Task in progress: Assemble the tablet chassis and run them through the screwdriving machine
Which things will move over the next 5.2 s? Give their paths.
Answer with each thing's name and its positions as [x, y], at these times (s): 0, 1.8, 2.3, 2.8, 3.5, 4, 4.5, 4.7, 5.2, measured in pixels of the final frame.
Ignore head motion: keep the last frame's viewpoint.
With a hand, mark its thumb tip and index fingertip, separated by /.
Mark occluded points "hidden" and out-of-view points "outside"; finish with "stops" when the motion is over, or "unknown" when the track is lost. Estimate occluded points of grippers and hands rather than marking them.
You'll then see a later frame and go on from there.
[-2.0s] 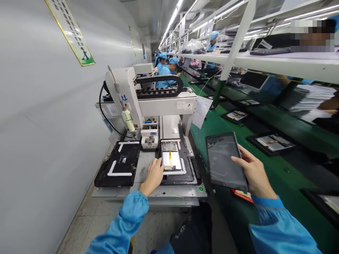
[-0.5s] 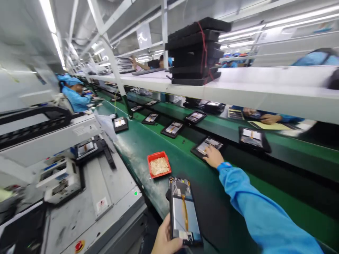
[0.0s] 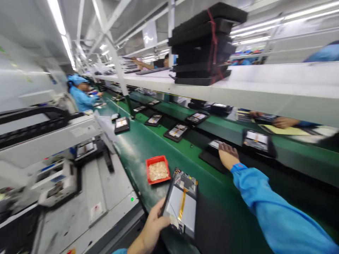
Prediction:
open-backed tablet chassis: [182, 202] [242, 216] stops
open-backed tablet chassis: [218, 146] [195, 220] stops
left hand: [171, 220]/[172, 196] [176, 226]/[182, 234] [175, 241]/[180, 246] [174, 245]/[179, 253] [176, 244]/[179, 253] [177, 242]/[180, 251] [155, 180]/[154, 182] [154, 171]/[155, 171] [159, 204]/[163, 202]
right hand: [223, 152]/[218, 147] [181, 240]/[181, 234] [178, 245]/[182, 243] [178, 247]/[182, 245] [179, 248]/[184, 245] [179, 248]/[184, 247] [197, 239]/[201, 237] [207, 243]/[207, 238] outside

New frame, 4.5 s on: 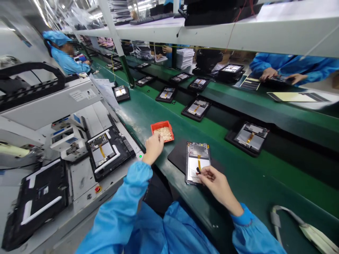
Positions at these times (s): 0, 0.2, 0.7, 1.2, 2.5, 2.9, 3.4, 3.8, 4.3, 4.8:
open-backed tablet chassis: [102, 150] [102, 150] [102, 150] [102, 150] [102, 150] [102, 150] [99, 143] [110, 129] [150, 123] [205, 163]
open-backed tablet chassis: [198, 162] [198, 162] [198, 162] [198, 162] [199, 166] [96, 175] [52, 194] [77, 153] [91, 148] [97, 145]
left hand: [161, 139]/[161, 142] [160, 133]/[161, 133] [166, 156]/[169, 155] [178, 180]/[185, 180] [193, 178]/[188, 181] [95, 197]/[103, 198] [59, 215]/[69, 214] [81, 165]/[85, 169] [91, 167]/[97, 159] [142, 167]/[146, 160]
right hand: [198, 175]/[201, 175] [206, 178]/[205, 176] [207, 190]/[199, 186] [207, 190]/[198, 187] [221, 185]/[216, 180] [134, 158]/[133, 156] [86, 147]/[83, 139] [105, 126]/[105, 124] [146, 116]/[151, 107] [207, 160]/[205, 147]

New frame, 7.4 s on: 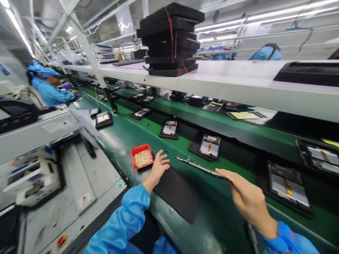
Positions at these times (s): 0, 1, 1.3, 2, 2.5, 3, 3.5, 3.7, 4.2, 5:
open-backed tablet chassis: [204, 168] [175, 190] stops
left hand: [170, 165]/[166, 153] [157, 195]/[159, 192] [161, 192]/[161, 189] [158, 205]/[158, 204] [159, 209]/[160, 210] [163, 206]/[164, 205] [164, 203]/[167, 202] [166, 196]/[167, 200] [168, 194]/[170, 197] [164, 201]/[168, 202]
right hand: [231, 182]/[219, 172] [178, 221]/[173, 209] [158, 215]/[160, 213] [163, 209]/[163, 210] [164, 211]/[165, 212] [168, 215]/[163, 209] [171, 208]/[167, 197] [172, 197]/[171, 190] [171, 196]/[172, 193] [167, 200]/[169, 200]

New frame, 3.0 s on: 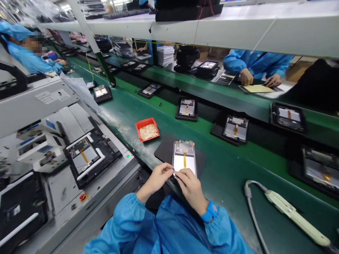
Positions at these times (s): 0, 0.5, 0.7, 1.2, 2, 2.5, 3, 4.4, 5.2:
left hand: [173, 172]/[174, 171] [174, 169]/[177, 169] [176, 163]/[177, 167] [178, 162]/[180, 165] [174, 167]/[178, 169] [174, 166]/[177, 170] [172, 167]/[176, 169] [165, 174]/[172, 172] [172, 185]/[179, 177]
right hand: [179, 178]/[174, 174] [182, 173]/[178, 164] [183, 164]/[181, 159] [182, 163]/[181, 162] [178, 167]/[179, 167] [178, 167]/[179, 169] [178, 168]/[176, 171] [190, 184]/[184, 183] [201, 184]/[193, 177]

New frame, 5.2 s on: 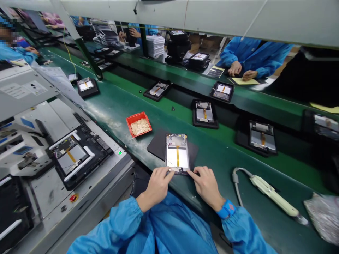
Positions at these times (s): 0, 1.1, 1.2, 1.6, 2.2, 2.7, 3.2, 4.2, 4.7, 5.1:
open-backed tablet chassis: [69, 154] [69, 154] [69, 154] [53, 150] [42, 130] [70, 116] [120, 120] [278, 165] [327, 188] outside
open-backed tablet chassis: [177, 153] [135, 164] [116, 175] [23, 203] [13, 193] [60, 149] [54, 152] hidden hidden hidden
open-backed tablet chassis: [204, 112] [204, 112] [204, 112] [204, 112] [204, 112] [204, 112] [204, 112] [204, 112] [204, 112] [255, 126]
right hand: [197, 175]/[188, 169] [146, 186]/[146, 170] [141, 176]/[137, 175] [66, 152]/[63, 146] [57, 132]/[60, 129] [85, 110]/[84, 97] [136, 113]/[140, 99] [273, 162]/[275, 144] [332, 182]/[337, 169] outside

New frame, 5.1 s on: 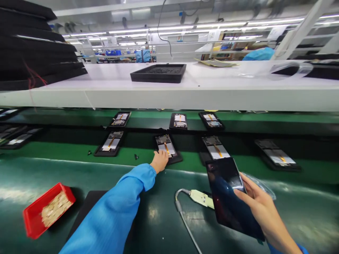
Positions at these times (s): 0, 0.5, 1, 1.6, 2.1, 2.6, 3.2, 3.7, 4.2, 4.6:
open-backed tablet chassis: [233, 198] [217, 192] [167, 138] [128, 174] stops
open-backed tablet chassis: [166, 145] [169, 138] [128, 155] [104, 207] [108, 209] [83, 224] stops
left hand: [167, 163]/[168, 156] [168, 142]/[171, 139] [112, 170]/[120, 160] [63, 243]/[47, 214] outside [69, 246]/[79, 243] outside outside outside [51, 233]/[58, 232]
right hand: [234, 187]/[236, 171] [219, 183]/[218, 168] [164, 137]/[166, 129] [102, 207]/[106, 192] [114, 205]/[115, 191] [80, 249]/[85, 247] outside/[83, 252] outside outside/[84, 250] [92, 239]/[100, 238]

